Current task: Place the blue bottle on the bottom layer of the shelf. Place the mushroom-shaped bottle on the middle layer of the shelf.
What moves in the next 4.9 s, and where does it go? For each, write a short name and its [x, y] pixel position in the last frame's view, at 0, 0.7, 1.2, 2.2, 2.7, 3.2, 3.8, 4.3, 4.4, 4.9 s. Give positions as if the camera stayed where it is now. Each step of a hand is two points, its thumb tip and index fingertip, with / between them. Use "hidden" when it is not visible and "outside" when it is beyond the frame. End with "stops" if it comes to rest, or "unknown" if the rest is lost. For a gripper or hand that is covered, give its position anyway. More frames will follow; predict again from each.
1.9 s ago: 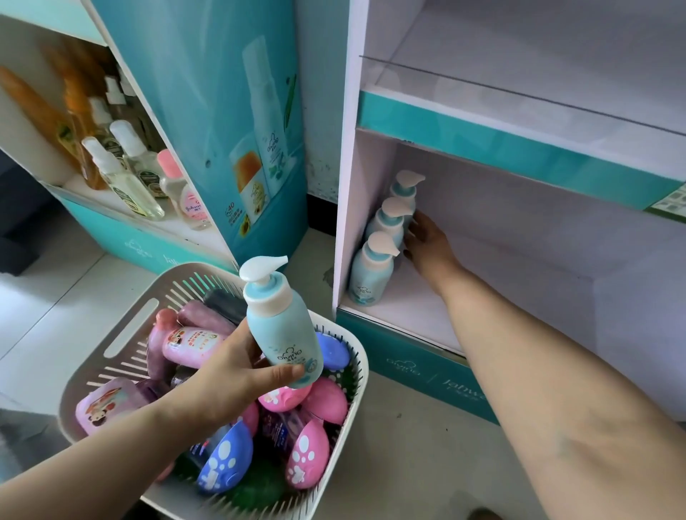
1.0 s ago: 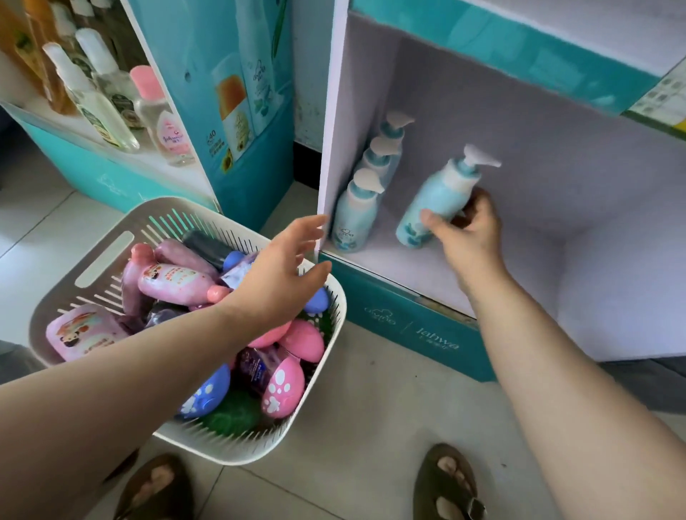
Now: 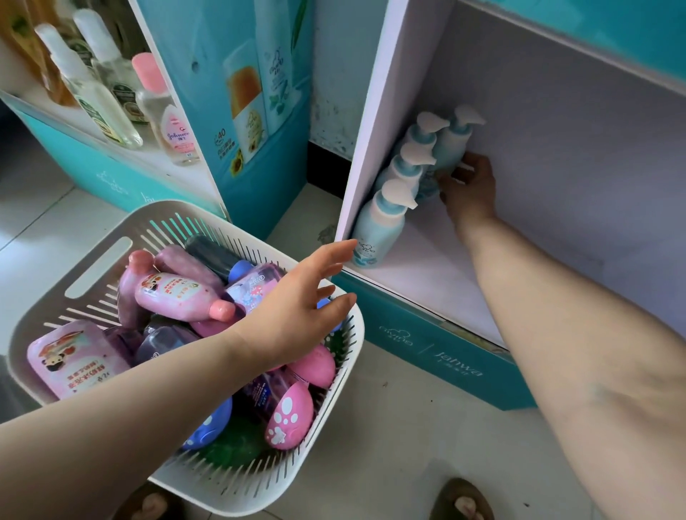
light blue pump bottle: [449, 148] [450, 146] [453, 158] [420, 253] stops
pink mushroom bottle: [258, 294] [258, 294] [258, 294] [258, 294] [259, 312] [198, 316] [98, 276] [36, 323] [18, 380] hidden
blue mushroom bottle: [177, 359] [177, 359] [177, 359] [177, 359] [177, 359] [177, 359] [181, 376] [256, 349] [272, 359] hidden
left hand: [351, 292]/[360, 243] [358, 296]/[365, 246] [353, 291]/[354, 234] [168, 292]/[184, 246] [151, 327]/[169, 286] [217, 363]/[187, 267] [116, 320]/[122, 285] outside/[98, 313] unknown
right hand: [435, 175]/[455, 161] [430, 164]/[455, 135] [432, 175]/[467, 149] [341, 348]/[363, 316] [274, 376]/[259, 335] [178, 282]/[197, 309] [181, 409]/[214, 370] [279, 328]/[305, 263] [294, 332]/[325, 248] unknown

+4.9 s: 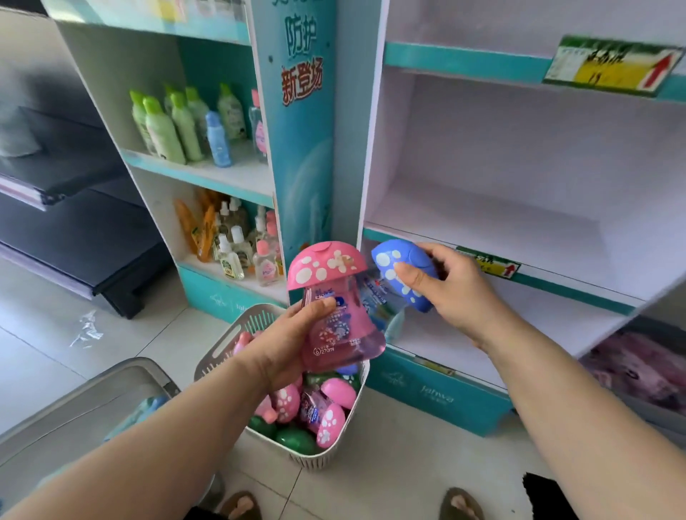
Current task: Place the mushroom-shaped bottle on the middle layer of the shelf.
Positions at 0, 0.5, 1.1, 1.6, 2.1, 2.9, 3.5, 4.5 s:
pink mushroom bottle: [334, 306] [378, 275] [384, 194] [370, 210] [404, 213] [409, 199] stops
blue mushroom bottle: [392, 281] [454, 239] [478, 189] [468, 204] [465, 219] [465, 219] [504, 211] [617, 250]
left hand: [345, 309]/[348, 309] [400, 273]/[398, 271] [397, 194]/[391, 177] [380, 208]/[377, 195] [415, 214]/[398, 195] [347, 212]/[334, 185] [415, 231]/[409, 194] [475, 250]/[468, 207]
right hand: [394, 268]/[400, 250] [453, 233]/[467, 196] [476, 178]/[492, 148] [473, 197]/[483, 164] [417, 183]/[417, 140] [409, 177]/[418, 146] [506, 208]/[508, 178] [600, 225]/[610, 172]

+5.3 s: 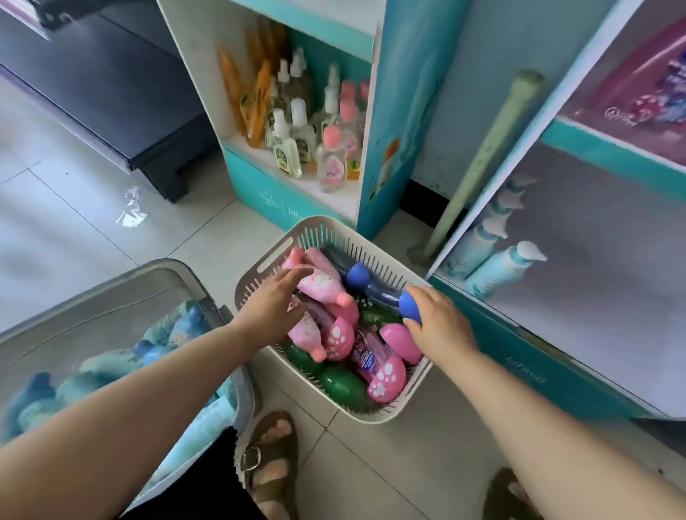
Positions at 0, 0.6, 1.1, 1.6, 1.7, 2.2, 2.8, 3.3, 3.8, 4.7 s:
blue mushroom bottle: [394, 300] [382, 290] [325, 280] [328, 276] [327, 273] [555, 284] hidden outside outside hidden
pink mushroom bottle: [378, 368] [378, 368] [376, 366] [376, 359] [384, 352] outside outside outside outside outside
left hand: [306, 303]/[312, 267] [351, 313]/[354, 274] [330, 307]/[315, 276] [334, 302]/[318, 267] [334, 297]/[316, 263] [490, 314]/[472, 285] outside [616, 258]/[618, 207] [612, 266]/[602, 211] outside
right hand: [405, 318]/[407, 285] [395, 303]/[394, 273] [367, 356]/[388, 335] [370, 369]/[388, 350] [379, 353]/[399, 324] outside outside outside outside unknown

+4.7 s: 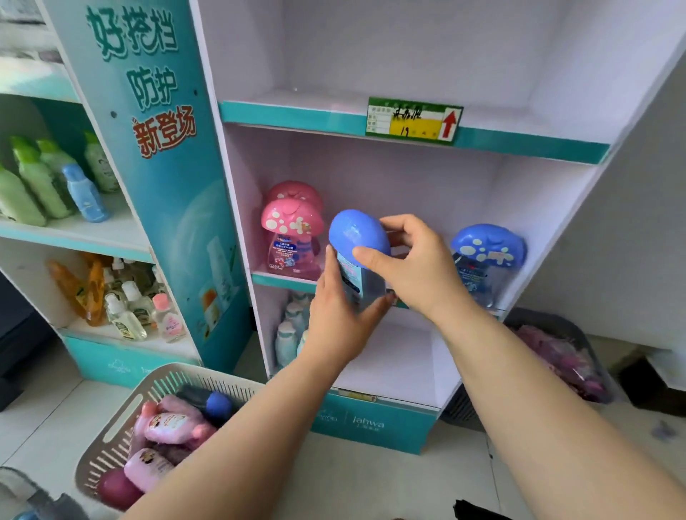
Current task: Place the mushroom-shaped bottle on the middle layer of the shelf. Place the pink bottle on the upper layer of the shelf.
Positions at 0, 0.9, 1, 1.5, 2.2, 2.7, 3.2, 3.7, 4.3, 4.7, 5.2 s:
blue mushroom bottle: [359, 257] [415, 230] [419, 234] [464, 228] [460, 239] stops
pink lotion bottle: [175, 429] [175, 429] [175, 429] [175, 429] [175, 429] [175, 429] [165, 427] [138, 427] [88, 434] [92, 401] [101, 312]
pink lotion bottle: [149, 470] [149, 470] [149, 470] [149, 470] [149, 470] [149, 470] [149, 470] [149, 470] [156, 464] [177, 388] [175, 331]
left hand: [393, 297]/[341, 240] [400, 237]/[392, 219] [400, 244]/[399, 225] [440, 255]/[454, 244] [297, 320]/[303, 286] [128, 440]/[131, 413] [114, 442]/[118, 424] [147, 449]/[141, 418] [104, 447]/[85, 428] [117, 421]/[110, 397] [127, 317]/[147, 295]
right hand: [352, 248]/[372, 225] [477, 248]/[481, 217] [483, 248]/[482, 219] [487, 252]/[473, 219] [343, 322]/[339, 286] [221, 433]/[217, 402] [190, 440]/[195, 412] [154, 422]/[156, 407] [154, 481]/[155, 449] [189, 381]/[213, 370] [203, 309]/[189, 346]

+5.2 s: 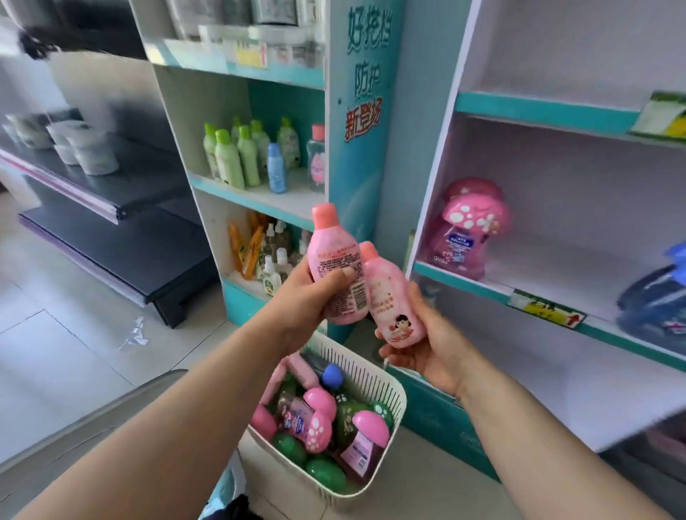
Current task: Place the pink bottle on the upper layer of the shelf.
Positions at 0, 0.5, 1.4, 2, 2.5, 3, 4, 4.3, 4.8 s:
pink lotion bottle: [337, 268] [434, 182] [554, 41] outside [564, 25] [550, 28] [534, 29] [519, 33] [529, 26]
pink lotion bottle: [390, 299] [505, 208] [672, 61] outside [628, 54] [594, 51] [556, 27] [541, 27] hidden
left hand: [351, 277]/[353, 262] [437, 169]/[439, 162] outside/[567, 22] outside [557, 47]/[557, 17] [559, 32]/outside [481, 20]/outside [457, 58]/[454, 6] [465, 64]/[460, 11]
right hand: [407, 285]/[375, 315] [548, 206]/[498, 202] outside outside [639, 66]/[655, 18] [601, 59]/[616, 16] [534, 28]/outside [518, 46]/outside [502, 77]/[534, 34]

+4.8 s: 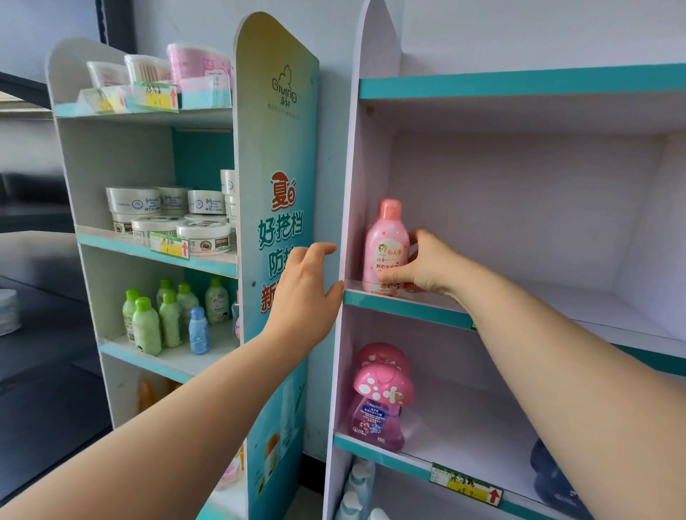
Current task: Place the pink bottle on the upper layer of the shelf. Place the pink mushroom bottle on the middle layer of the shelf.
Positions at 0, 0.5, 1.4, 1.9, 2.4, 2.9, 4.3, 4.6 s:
pink mushroom bottle: hidden outside outside outside outside outside [355, 488] [357, 484]
pink mushroom bottle: hidden outside outside outside outside outside [439, 409] [442, 406]
left hand: [340, 279]/[332, 243] [292, 336]/[289, 295] outside outside outside outside [362, 476]/[360, 461] [364, 482]/[360, 464]
right hand: [375, 281]/[395, 249] [358, 307]/[371, 265] outside outside outside outside [426, 391]/[442, 358] [439, 435]/[455, 409]

